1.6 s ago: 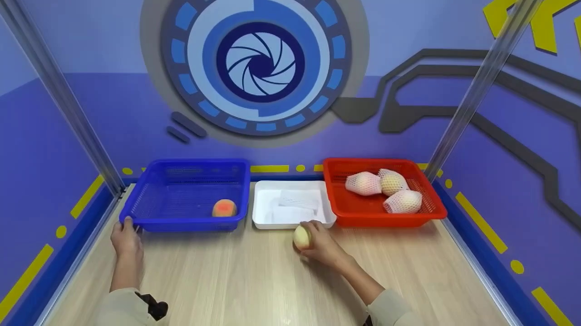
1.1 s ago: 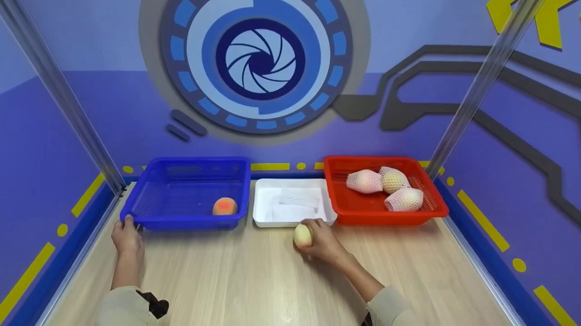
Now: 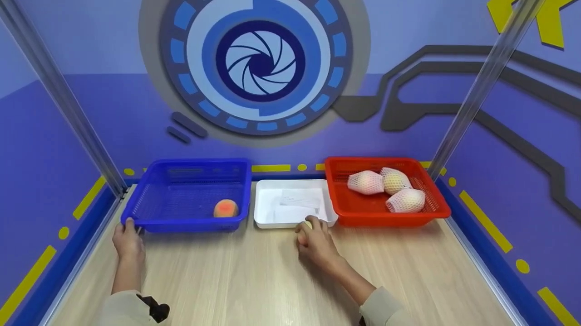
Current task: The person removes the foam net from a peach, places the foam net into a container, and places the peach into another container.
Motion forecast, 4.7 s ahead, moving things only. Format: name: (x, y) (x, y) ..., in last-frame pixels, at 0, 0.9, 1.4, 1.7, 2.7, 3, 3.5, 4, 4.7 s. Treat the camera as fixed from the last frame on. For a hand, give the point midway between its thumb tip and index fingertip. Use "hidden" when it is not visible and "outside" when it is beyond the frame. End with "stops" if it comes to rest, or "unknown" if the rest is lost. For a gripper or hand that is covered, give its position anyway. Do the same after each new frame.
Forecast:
pink and yellow peach: (305, 234) (289, 229) (269, 225) (259, 223) (217, 199) (216, 203) (208, 201) (222, 189) (214, 211)
red and yellow peach: (226, 209) (226, 209) (226, 209) (226, 209) (226, 209) (226, 209) (226, 209) (226, 209) (194, 213)
right hand: (302, 240) (286, 234) (268, 230) (256, 227) (216, 201) (215, 203) (210, 200) (221, 191) (216, 213)

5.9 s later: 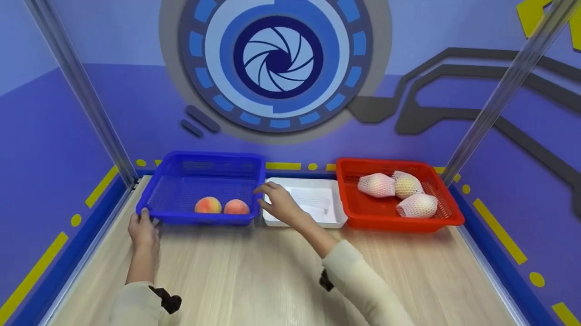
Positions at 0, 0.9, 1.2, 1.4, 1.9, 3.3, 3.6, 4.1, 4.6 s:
left hand: (147, 211) (145, 213) (145, 213) (142, 213) (185, 202) (285, 230) (298, 232) (319, 226) (337, 211)
right hand: (260, 199) (312, 215) (318, 218) (321, 219) (329, 217) (376, 211) (385, 211) (398, 210) (407, 215)

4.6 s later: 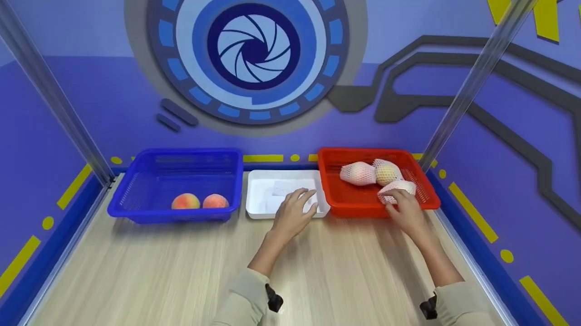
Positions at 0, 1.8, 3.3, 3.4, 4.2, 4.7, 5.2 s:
pinkish-red peach: (401, 190) hidden (388, 189) (388, 189) (390, 183) (377, 179) (369, 185)
white foam net: (398, 190) hidden (380, 191) (379, 190) (387, 186) (375, 182) (367, 188)
left hand: (319, 201) (336, 200) stops

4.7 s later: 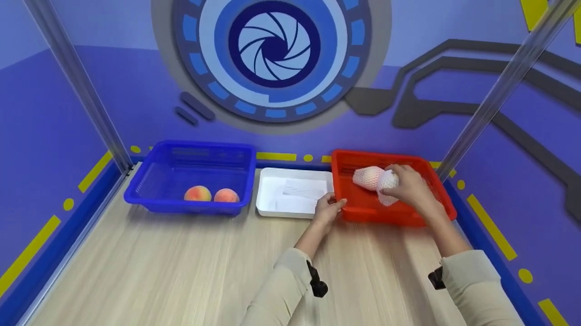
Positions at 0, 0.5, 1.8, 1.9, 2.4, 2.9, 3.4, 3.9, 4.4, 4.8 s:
pinkish-red peach: (390, 185) (382, 190) (345, 227) (340, 228) (315, 229) (307, 230) (306, 237) stops
white foam net: (389, 187) (380, 192) (344, 229) (339, 230) (314, 230) (306, 231) (306, 235) stops
left hand: (348, 201) (348, 202) (319, 206) (312, 207) (281, 211) (267, 209) (265, 210) (262, 204) stops
right hand: (387, 184) (379, 190) (340, 229) (335, 231) (311, 230) (305, 231) (311, 230) (304, 231) stops

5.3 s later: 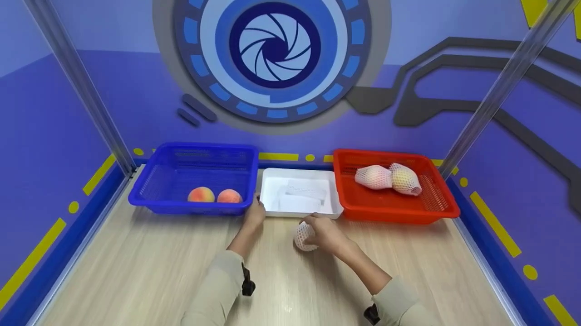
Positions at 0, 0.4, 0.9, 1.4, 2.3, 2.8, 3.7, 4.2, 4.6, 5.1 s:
pinkish-red peach: (307, 238) (308, 240) (312, 227) (315, 224) (325, 226) stops
white foam net: (306, 235) (308, 237) (313, 224) (317, 218) (322, 208) (321, 201) (305, 175) (301, 181) (303, 193) (302, 195)
right hand: (307, 236) (310, 230) (320, 219) (326, 212) (332, 204) (332, 192) (322, 168) (315, 178) (314, 195) (318, 200)

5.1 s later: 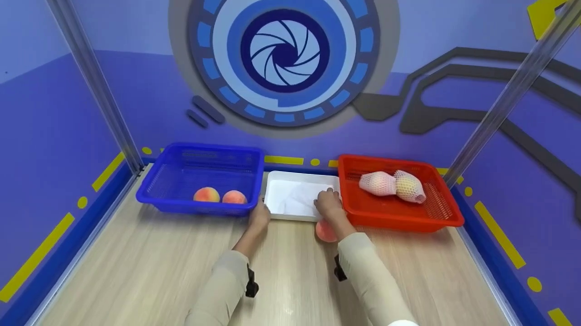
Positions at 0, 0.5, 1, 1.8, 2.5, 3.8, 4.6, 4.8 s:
white foam net: (306, 198) (307, 194) (308, 192) (317, 188) stops
left hand: (268, 204) (268, 205) (268, 204) (271, 205) (265, 219) (157, 208) (149, 200) (149, 199)
right hand: (322, 204) (316, 196) (313, 198) (330, 225) (328, 231) stops

